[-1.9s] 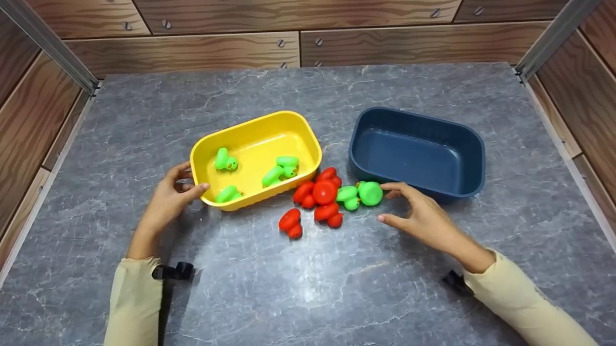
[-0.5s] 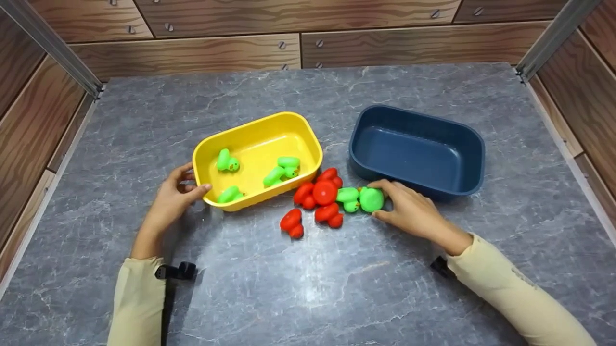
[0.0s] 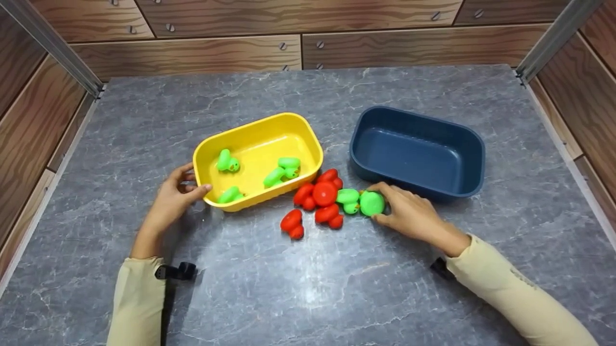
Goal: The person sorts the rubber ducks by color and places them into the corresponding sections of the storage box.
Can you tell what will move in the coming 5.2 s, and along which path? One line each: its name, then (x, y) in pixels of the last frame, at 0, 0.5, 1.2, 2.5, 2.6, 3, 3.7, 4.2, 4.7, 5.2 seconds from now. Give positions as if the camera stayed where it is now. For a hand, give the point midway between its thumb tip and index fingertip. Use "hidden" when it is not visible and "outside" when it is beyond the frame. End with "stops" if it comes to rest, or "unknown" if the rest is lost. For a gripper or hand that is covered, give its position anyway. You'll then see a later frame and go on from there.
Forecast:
green rubber duck: (372, 203) (370, 206) (378, 192) (339, 127) (332, 125) (320, 116) (283, 121) (286, 146) stops
right hand: (376, 208) (379, 209) (387, 197) (354, 137) (348, 135) (333, 124) (302, 126) (314, 136) (329, 149) (341, 179)

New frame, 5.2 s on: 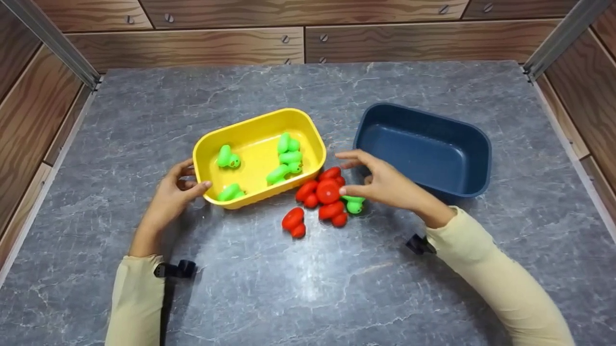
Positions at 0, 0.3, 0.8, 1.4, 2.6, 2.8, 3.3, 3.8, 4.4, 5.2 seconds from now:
green rubber duck: (354, 203) (354, 203) (354, 203) (354, 199) (359, 192) (356, 188) (342, 175) (317, 161) (282, 145) (258, 137)
right hand: (344, 178) (355, 193) (361, 206) (357, 205) (362, 199) (359, 195) (344, 182) (320, 167) (288, 152) (264, 143)

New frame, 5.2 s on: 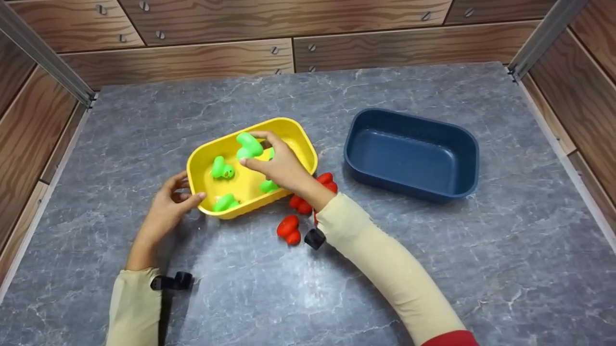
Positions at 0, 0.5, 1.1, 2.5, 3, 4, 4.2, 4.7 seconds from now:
green rubber duck: (248, 147) (250, 149) (227, 180) stops
left hand: (211, 187) (210, 186) (211, 187) (291, 219) (309, 233) (305, 237) (303, 235) (297, 233)
right hand: (256, 153) (259, 155) (262, 160) (382, 144) (447, 133) (476, 139) (473, 143) (469, 150)

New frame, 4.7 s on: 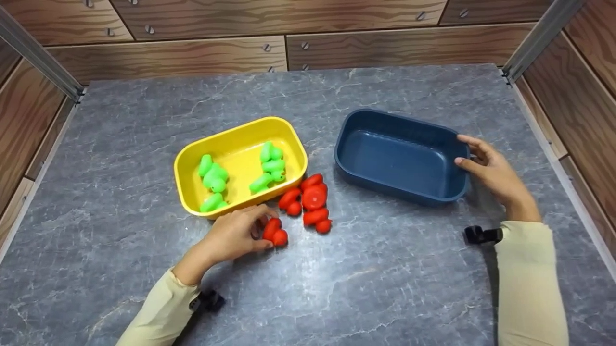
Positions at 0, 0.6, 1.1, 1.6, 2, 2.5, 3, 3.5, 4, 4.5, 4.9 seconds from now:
red rubber duck: (275, 233) (282, 230) (297, 224) (312, 193) (335, 173) (360, 156) (370, 145) (364, 141) (355, 166) stops
left hand: (286, 235) (293, 234) (307, 228) (321, 197) (340, 178) (365, 159) (376, 150) (372, 147) (367, 143) (360, 154) (341, 170)

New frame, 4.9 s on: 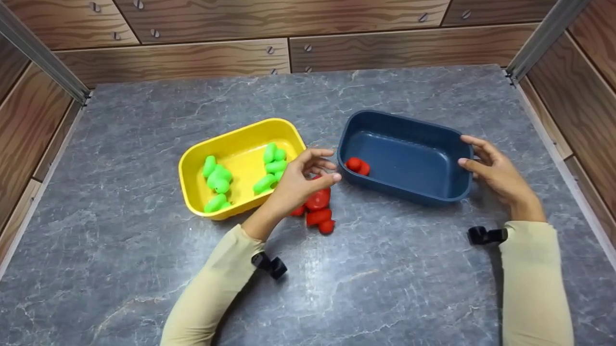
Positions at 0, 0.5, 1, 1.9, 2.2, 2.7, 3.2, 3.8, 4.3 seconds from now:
red rubber duck: (321, 220) (321, 220) (321, 220) (322, 225) (326, 229) (328, 229) (333, 212) (356, 174) (378, 169)
left hand: (344, 171) (335, 190) (330, 202) (330, 224) (334, 229) (335, 234) (339, 218) (362, 183) (386, 176)

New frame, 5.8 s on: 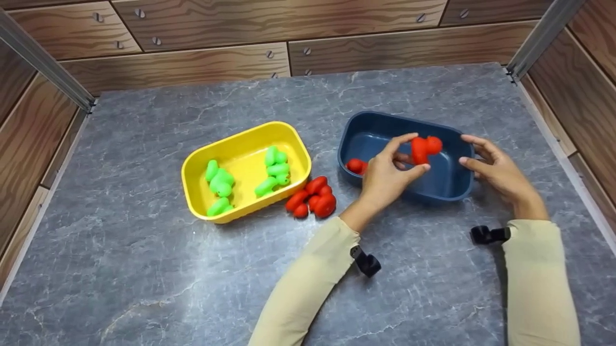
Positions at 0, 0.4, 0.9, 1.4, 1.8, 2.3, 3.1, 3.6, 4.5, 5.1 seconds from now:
red rubber duck: (424, 149) (431, 148) (438, 172) stops
left hand: (428, 155) (434, 154) (427, 154) (413, 165) (377, 168) (351, 188) (338, 208) (338, 212) stops

